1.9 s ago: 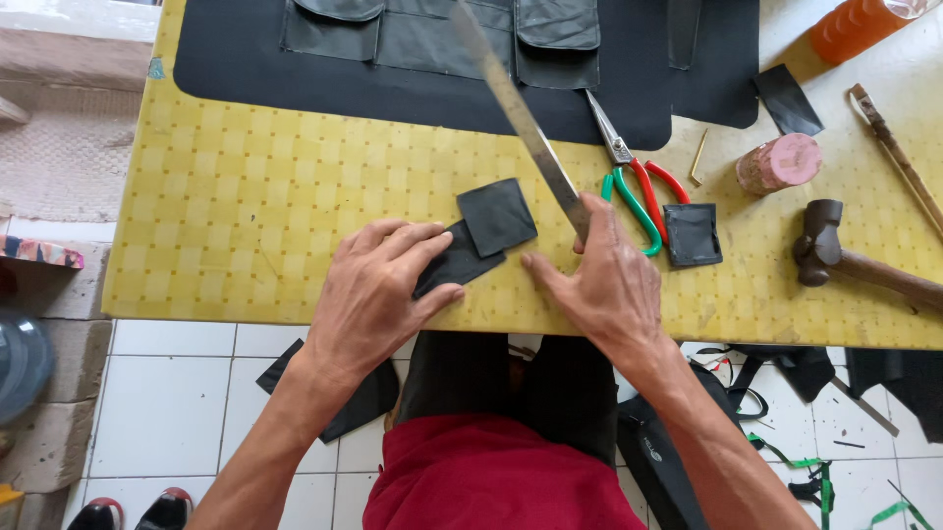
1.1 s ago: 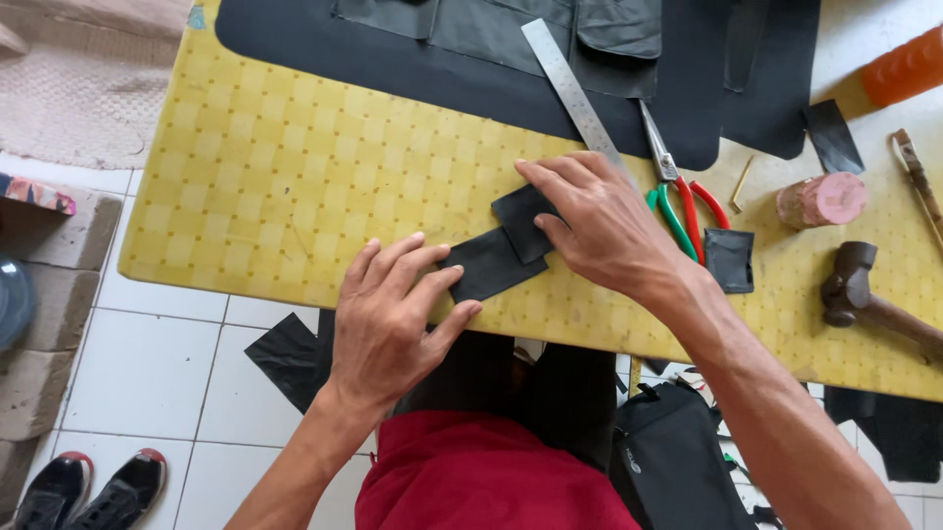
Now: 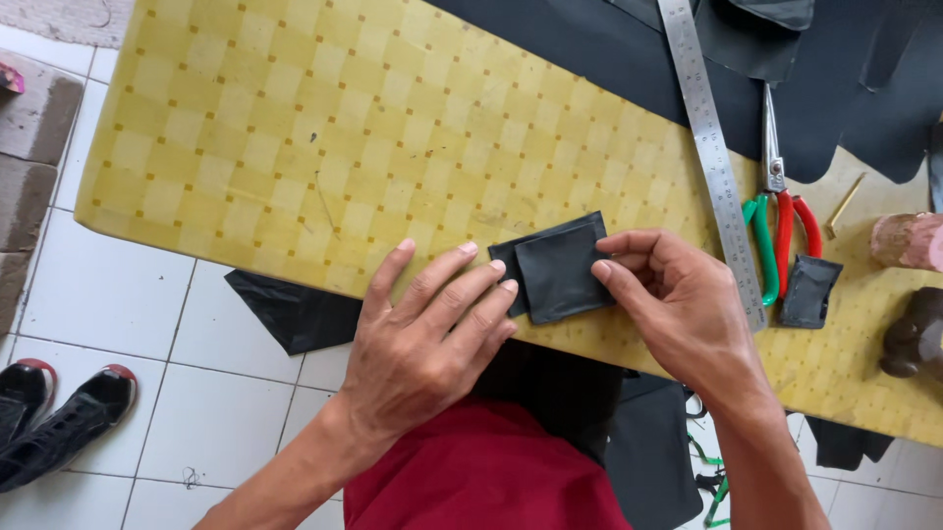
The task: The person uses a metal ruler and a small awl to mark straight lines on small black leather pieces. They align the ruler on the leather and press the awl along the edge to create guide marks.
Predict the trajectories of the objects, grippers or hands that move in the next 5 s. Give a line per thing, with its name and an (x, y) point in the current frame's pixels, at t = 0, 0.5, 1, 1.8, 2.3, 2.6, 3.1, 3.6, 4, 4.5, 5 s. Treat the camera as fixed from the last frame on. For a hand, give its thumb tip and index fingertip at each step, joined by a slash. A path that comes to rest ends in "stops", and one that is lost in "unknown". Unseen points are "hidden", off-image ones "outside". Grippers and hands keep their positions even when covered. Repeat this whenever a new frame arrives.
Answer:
left hand: (512, 310)/(511, 287) (517, 303)/(519, 267) (533, 307)/(523, 258) (505, 275)/(526, 259) (515, 283)/(521, 260) (518, 282)/(522, 259) (518, 283)/(523, 257) (517, 283)/(522, 260) (522, 283)/(546, 260) (610, 369)/(578, 277) (605, 350)/(571, 265)
right hand: (597, 266)/(594, 250) (588, 270)/(587, 250) (592, 270)/(594, 247) (580, 272)/(586, 238) stops

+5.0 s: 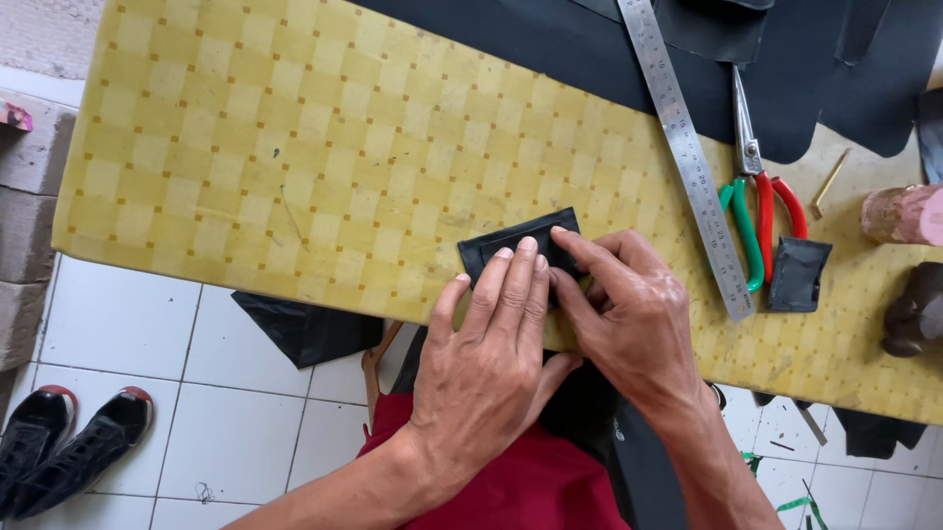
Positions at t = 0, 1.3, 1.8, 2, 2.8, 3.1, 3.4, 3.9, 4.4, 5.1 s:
thin brass awl: (831, 181) (831, 181) (804, 152) (799, 149) (578, 238) (580, 239) (582, 237) (609, 220) (607, 206) (616, 206)
square black leather piece: (522, 258) (550, 266) (533, 271) (540, 266) (523, 264) stops
left hand: (582, 345)/(541, 261) (612, 354)/(565, 257) (607, 356)/(560, 259) (615, 359)/(565, 255) (609, 354)/(557, 256) stops
right hand: (558, 271)/(557, 232) (916, 207)/(914, 197) (840, 174)/(820, 140) (837, 172)/(814, 159) (605, 248)/(580, 229) (605, 248)/(580, 232) (607, 245)/(581, 232) (616, 244)/(628, 184) (598, 235)/(587, 195) (611, 217)/(594, 191)

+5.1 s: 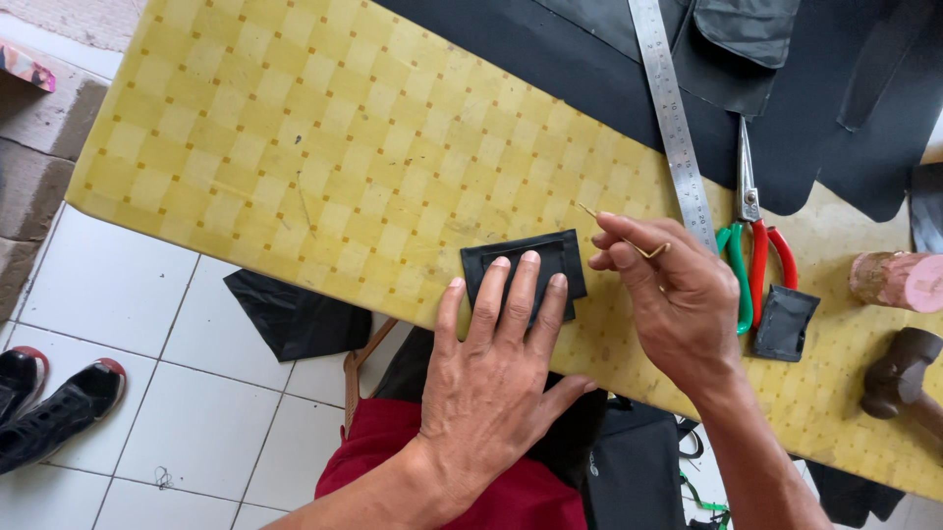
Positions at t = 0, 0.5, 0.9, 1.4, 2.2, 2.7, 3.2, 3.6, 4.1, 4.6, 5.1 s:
thin brass awl: (622, 236) (618, 252) (613, 252) (614, 256) (540, 248) (536, 248) (611, 235) (574, 253) (523, 256) (628, 209) (627, 249)
square black leather piece: (525, 284) (524, 284) (524, 283) (524, 283) (514, 286) (513, 286) (524, 283) (518, 284) (502, 275) (524, 281) (526, 282)
right hand: (616, 245)/(603, 218) (631, 251)/(602, 248) (622, 254)/(597, 248) (607, 253)/(582, 250) (517, 258)/(500, 251) (511, 257)/(500, 255) (585, 242)/(571, 243) (544, 260)/(528, 256) (497, 269)/(493, 272) (649, 198)/(611, 205) (609, 249)/(587, 252)

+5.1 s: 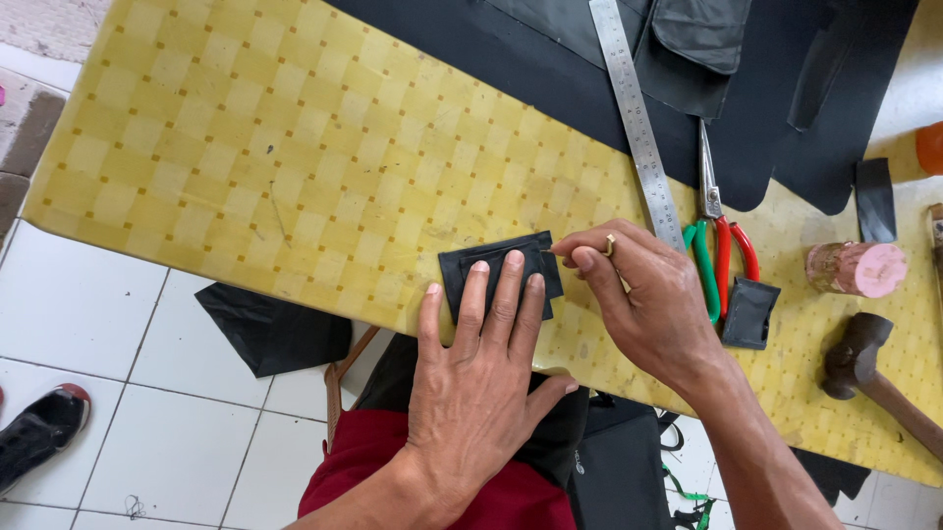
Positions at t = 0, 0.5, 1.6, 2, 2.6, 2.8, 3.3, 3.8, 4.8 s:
thin brass awl: (597, 247) (599, 249) (645, 246) (659, 243) (694, 221) (705, 220) (687, 229) (749, 243) hidden
square black leather piece: (502, 284) (504, 284) (523, 241) (452, 157) (608, 203) (612, 198) (605, 219) (609, 212) (630, 350)
left hand: (568, 377)/(535, 276) (573, 376)/(536, 273) (515, 274)/(516, 271) (437, 208)/(424, 196) (597, 193)/(595, 184) (607, 186)/(605, 166) (589, 206)/(594, 175) (596, 225)/(601, 208) (633, 427)/(632, 376)
right hand: (580, 248)/(560, 252) (592, 250)/(571, 253) (648, 246)/(617, 239) (666, 243)/(631, 228) (708, 228)/(687, 192) (716, 214)/(678, 195) (689, 220)/(668, 219) (747, 252)/(720, 232) (743, 332)/(794, 276)

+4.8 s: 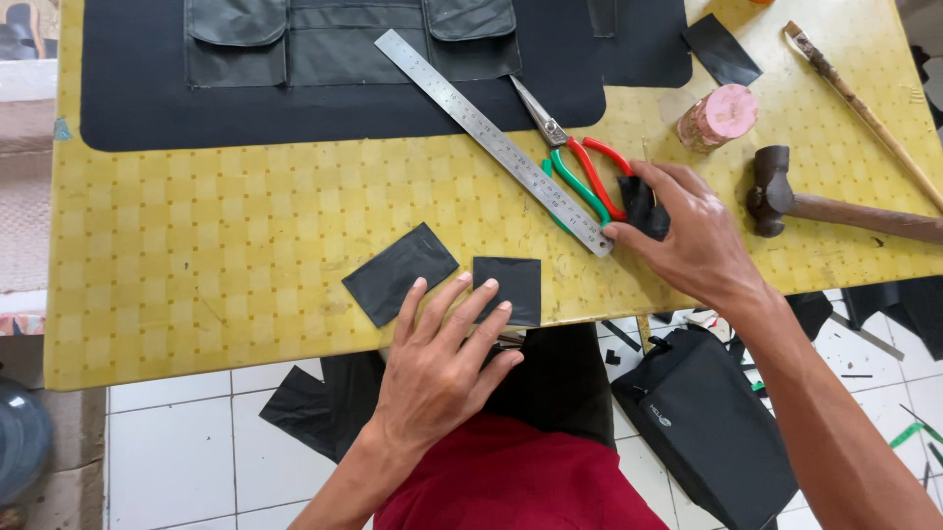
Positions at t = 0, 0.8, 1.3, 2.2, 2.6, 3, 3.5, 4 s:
metal ruler: (494, 141) (494, 141) (494, 141) (662, 178) (755, 266) (591, 326) (496, 365) (483, 348)
thin brass awl: hidden (704, 206) (713, 232) (731, 284) (716, 389) (653, 454) (592, 456) (591, 447)
square black leather piece with folded edges: (644, 206) (669, 229) stops
left hand: (523, 349)/(506, 309) (350, 295)/(330, 272) (364, 270)/(344, 257) (390, 299)/(381, 295) (510, 347)/(497, 320) (427, 332)/(419, 324) (376, 267)/(377, 259) (409, 271)/(394, 257)
right hand: (607, 229)/(631, 163) (660, 265)/(688, 217) (592, 198)/(600, 158) (687, 280)/(683, 273) (728, 419)/(729, 407) (628, 455)/(625, 438) (559, 459)/(556, 456) (556, 452)/(556, 450)

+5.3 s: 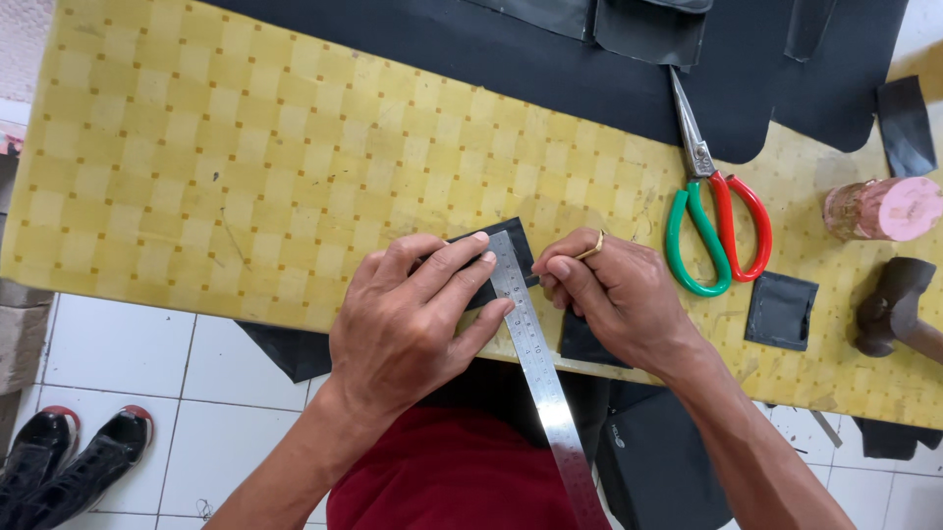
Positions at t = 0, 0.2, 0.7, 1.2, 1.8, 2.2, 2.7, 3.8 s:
thin brass awl: (581, 255) (580, 253) (579, 260) (571, 241) (573, 238) (569, 241) (570, 242) (553, 209)
right hand: (557, 257)/(543, 273) (555, 255)/(539, 269) (547, 266)/(538, 273) (551, 241)/(534, 253) (554, 238)/(537, 248) (548, 240)/(532, 252) (546, 241)/(533, 253) (526, 214)/(514, 230)

